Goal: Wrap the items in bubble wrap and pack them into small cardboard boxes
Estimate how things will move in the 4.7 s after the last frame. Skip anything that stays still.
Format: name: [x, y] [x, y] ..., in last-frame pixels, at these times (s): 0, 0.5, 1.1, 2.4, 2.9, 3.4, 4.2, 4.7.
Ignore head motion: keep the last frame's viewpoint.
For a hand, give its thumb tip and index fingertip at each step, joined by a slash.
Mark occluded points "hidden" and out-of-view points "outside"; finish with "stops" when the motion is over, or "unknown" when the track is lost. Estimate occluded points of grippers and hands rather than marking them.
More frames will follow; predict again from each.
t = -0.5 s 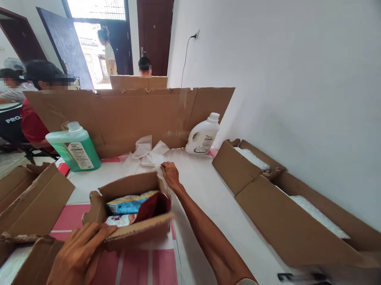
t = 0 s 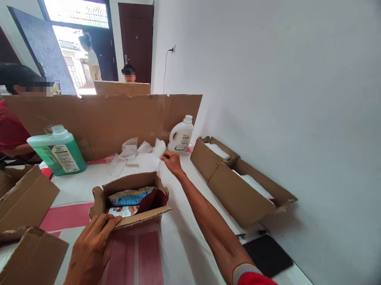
cardboard box with snack packets: [131, 204] [130, 213] stops
bubble wrap sheet: [158, 150] [198, 158] outside outside [173, 259] outside outside outside
left hand: [109, 231]/[120, 219] [124, 275]/[125, 251] outside outside outside/[167, 274] outside outside/[144, 254] outside
right hand: [164, 154]/[164, 158] [223, 158]/[221, 160] outside [186, 255]/[184, 255] [196, 228]/[193, 226] [194, 248]/[191, 241] [173, 267]/[178, 235] outside

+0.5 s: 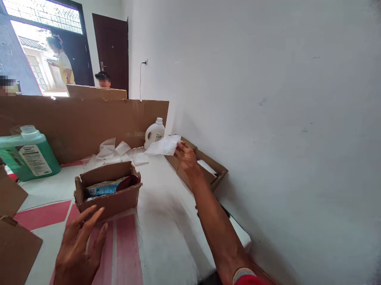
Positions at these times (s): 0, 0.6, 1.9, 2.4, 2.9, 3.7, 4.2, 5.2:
bubble wrap sheet: [163, 146] [148, 254] [135, 240] [147, 227] [142, 251] [138, 262] [142, 279] [148, 273]
left hand: [105, 227]/[105, 208] [130, 261]/[130, 255] [122, 252]/[123, 236] [140, 257]/[143, 240] outside/[138, 279] [134, 257]/[123, 228] outside outside
right hand: [178, 143]/[178, 146] [181, 240]/[184, 245] [156, 217]/[155, 218] [164, 199]/[162, 199] [163, 214]/[161, 210] [148, 234]/[152, 211] outside/[161, 257] [180, 278]/[172, 271]

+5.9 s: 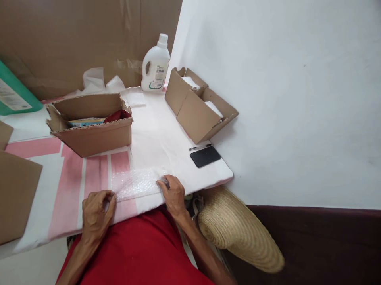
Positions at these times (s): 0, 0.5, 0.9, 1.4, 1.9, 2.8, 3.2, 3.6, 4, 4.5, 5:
bubble wrap sheet: [137, 184] [138, 184] [138, 184] [138, 181] [134, 182] [138, 176] [138, 177] [141, 175] [142, 176] [141, 173] [142, 172]
left hand: [114, 198]/[113, 195] [115, 193]/[113, 194] [116, 189]/[113, 192] [118, 201]/[126, 195] [120, 207]/[129, 206] [136, 209]/[142, 206] [132, 208]/[141, 206] [137, 206]/[144, 207] [133, 205]/[134, 186] [134, 184]/[131, 175] [135, 192]/[140, 185]
right hand: [159, 180]/[161, 180] [162, 180]/[162, 179] [164, 180]/[163, 179] [165, 178]/[166, 173] [156, 168]/[159, 170] [139, 182]/[140, 164] [157, 180]/[147, 175] [149, 200]/[141, 193] [151, 195]/[145, 194] [154, 185]/[152, 189] [149, 186]/[151, 179]

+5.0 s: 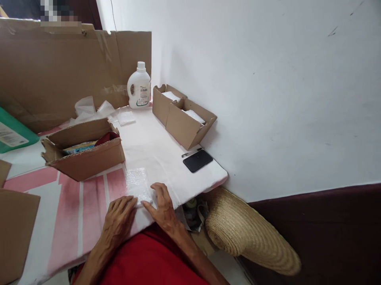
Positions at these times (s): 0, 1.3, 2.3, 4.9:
bubble wrap sheet: [138, 187] [138, 187] [87, 144] [175, 124]
left hand: [133, 209]/[137, 200] [132, 197]/[136, 183] [75, 147]/[85, 142] [72, 191]/[68, 177]
right hand: [146, 200]/[147, 192] [145, 194]/[140, 184] [94, 137]/[95, 140] unknown

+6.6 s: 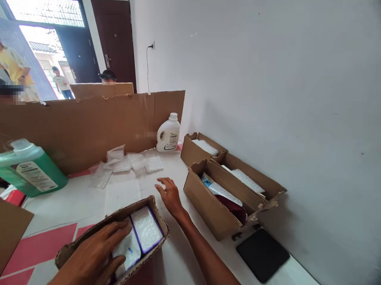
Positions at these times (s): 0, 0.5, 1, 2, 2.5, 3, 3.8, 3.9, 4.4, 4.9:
bubble wrap sheet: [154, 165] [150, 163] [227, 282] outside outside outside outside outside outside outside
right hand: [157, 186]/[155, 182] [152, 159]/[151, 160] outside [165, 276]/[170, 284] outside outside/[159, 266] outside outside outside outside

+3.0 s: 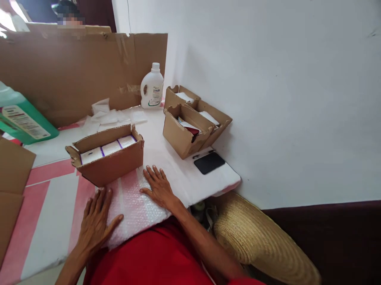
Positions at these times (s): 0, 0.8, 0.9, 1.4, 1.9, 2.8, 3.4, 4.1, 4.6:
bubble wrap sheet: [135, 207] [136, 212] [135, 211] [130, 203] [130, 204] [132, 205] [134, 204] [146, 190] [148, 183]
left hand: [119, 215]/[111, 192] [100, 238]/[111, 225] [100, 236]/[109, 225] [106, 221]/[105, 219] [107, 220]/[103, 215] [111, 237]/[117, 226] [111, 235]/[117, 228] [146, 216]/[148, 215] [147, 217]/[151, 213]
right hand: [140, 191]/[143, 171] [167, 214]/[158, 201] [166, 208]/[158, 202] [161, 195]/[161, 199] [160, 193]/[163, 197] [157, 191]/[161, 190] [156, 191]/[161, 200] [157, 165]/[158, 164] [152, 212]/[146, 212]

